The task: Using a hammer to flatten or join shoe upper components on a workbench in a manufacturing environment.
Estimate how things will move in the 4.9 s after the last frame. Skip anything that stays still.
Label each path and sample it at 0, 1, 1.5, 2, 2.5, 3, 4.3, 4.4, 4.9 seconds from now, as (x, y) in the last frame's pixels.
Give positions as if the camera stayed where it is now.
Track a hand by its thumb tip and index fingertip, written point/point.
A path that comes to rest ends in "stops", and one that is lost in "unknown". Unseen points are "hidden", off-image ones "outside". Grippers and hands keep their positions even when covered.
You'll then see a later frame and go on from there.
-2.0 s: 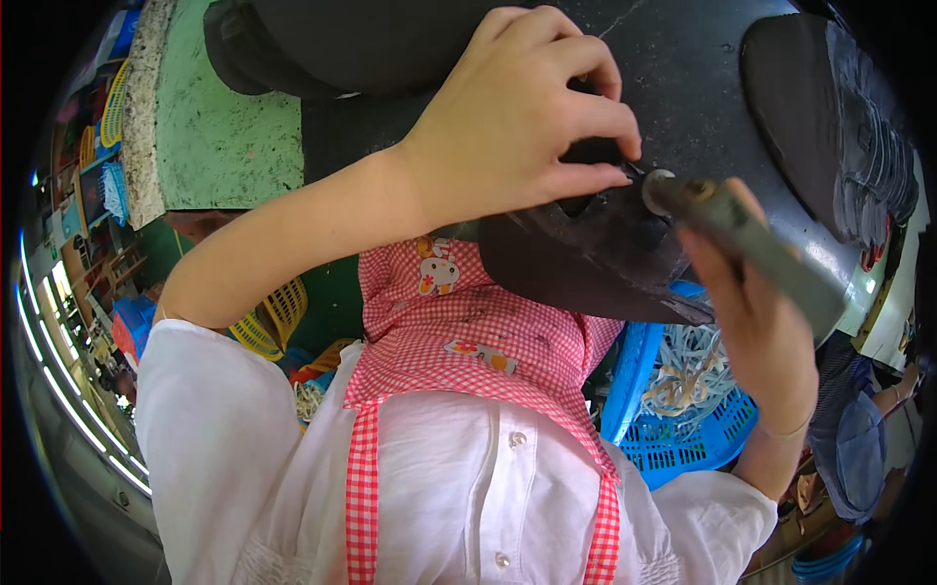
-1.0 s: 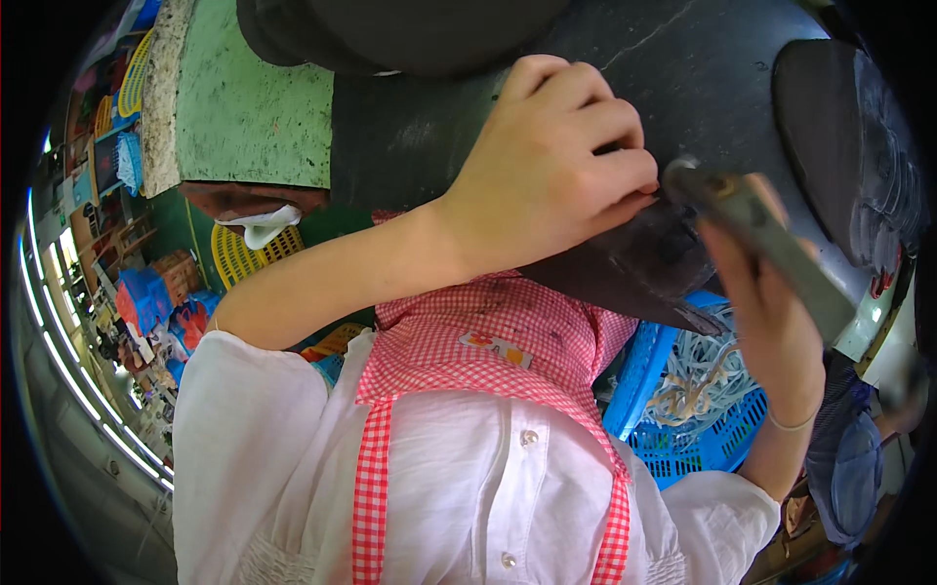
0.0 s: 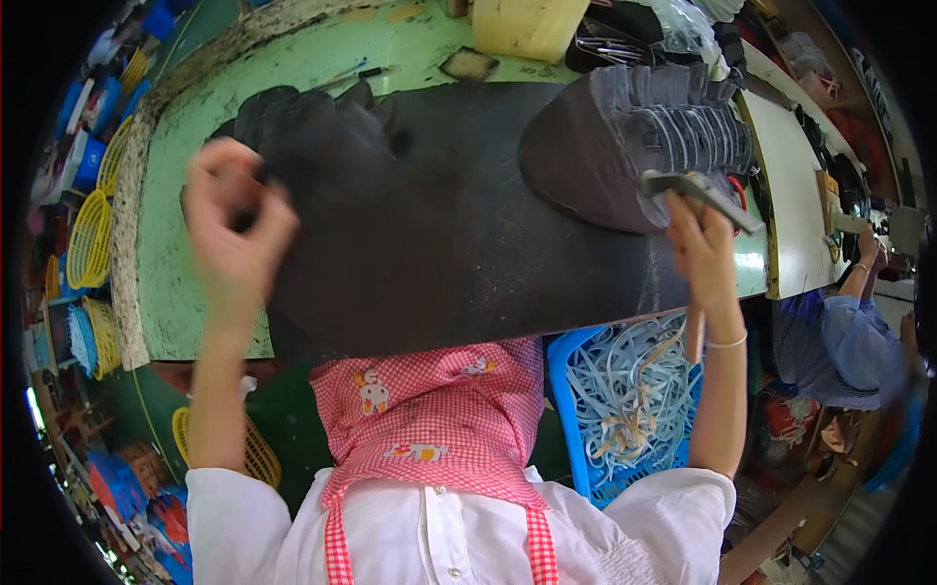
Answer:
metal hammer with wooden handle: (697, 197) (717, 159) (560, 341) (570, 307) (557, 308) (565, 299) (521, 325) (565, 285) (597, 296)
dark shoe upper: (589, 154) (643, 230) (473, 330) (484, 341) (481, 338) (490, 340) (468, 349) (481, 339) (480, 348)
left hand: (278, 196)/(259, 158) (662, 190)/(676, 167) (491, 291)/(498, 281) (483, 295)/(484, 286) (470, 297)/(469, 289) (463, 312)/(471, 303) (442, 329)/(449, 319) (444, 308)/(452, 297) (492, 285)/(487, 277)
right hand: (672, 199)/(662, 201) (696, 158)/(689, 154) (548, 359)/(553, 344) (546, 322)/(554, 312) (532, 323)/(542, 314) (539, 305)/(541, 293) (516, 329)/(523, 318) (537, 320)/(534, 303) (573, 320)/(579, 308)

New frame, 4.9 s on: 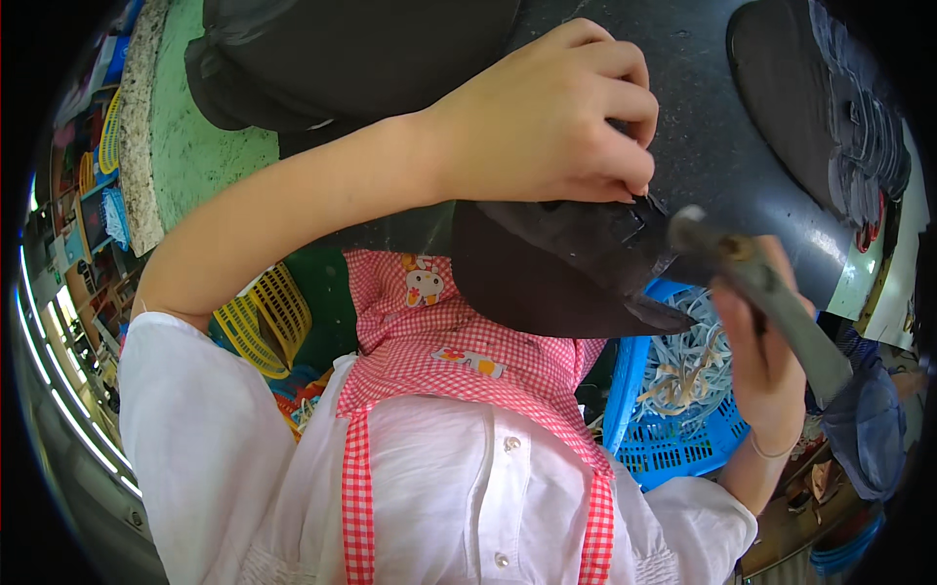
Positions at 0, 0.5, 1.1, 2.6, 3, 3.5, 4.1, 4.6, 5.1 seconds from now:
metal hammer with wooden handle: (753, 275) (741, 220) (736, 206) (860, 166) (868, 131) (864, 153) (845, 134) (819, 223) (679, 321)
dark shoe upper: (571, 260) (574, 259) (581, 260) (572, 195) outside stops
dark shoe upper: (786, 102) (786, 102) (786, 102) (786, 102) (791, 113) (730, 120) (757, 127) (594, 248) (555, 375)
left hand: (620, 194)/(618, 181) (603, 188)/(596, 174) (589, 184)/(592, 167) (502, 146)/(512, 100) (777, 70)/(827, 30) (773, 127)/(812, 92) (834, 135)/(849, 115) (597, 213)/(659, 186) (485, 401)/(481, 421)
right hand: (713, 289)/(724, 276) (690, 240)/(718, 224) (700, 221)/(702, 207) (830, 148)/(822, 152) (837, 117)/(834, 116) (843, 143)/(834, 135) (822, 127)/(819, 126) (742, 225)/(763, 180) (572, 358)/(606, 313)

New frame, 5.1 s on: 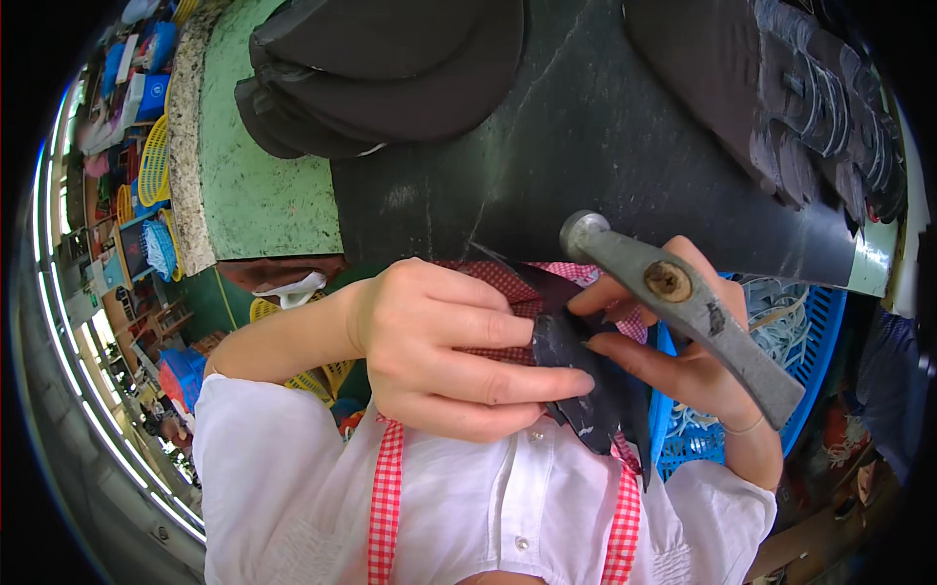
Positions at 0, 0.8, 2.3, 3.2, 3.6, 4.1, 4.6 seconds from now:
metal hammer with wooden handle: (691, 300) (821, 235) (729, 208) (719, 196) (683, 231) (702, 194) (724, 250)
dark shoe upper: (586, 366) (621, 280) (604, 252) (619, 256) (598, 267) (602, 257) (576, 259)
left hand: (521, 381)/(517, 398) (637, 260)/(631, 238) (604, 191)/(597, 180) (587, 208)/(600, 195) (577, 213)/(586, 203) (560, 223)/(568, 209) (644, 179)/(643, 168)
right hand: (599, 347)/(623, 297) (786, 247)/(773, 230) (691, 220)/(707, 212) (664, 220)/(676, 209) (665, 241)/(658, 202) (669, 210)/(685, 196) (701, 255)/(712, 249)

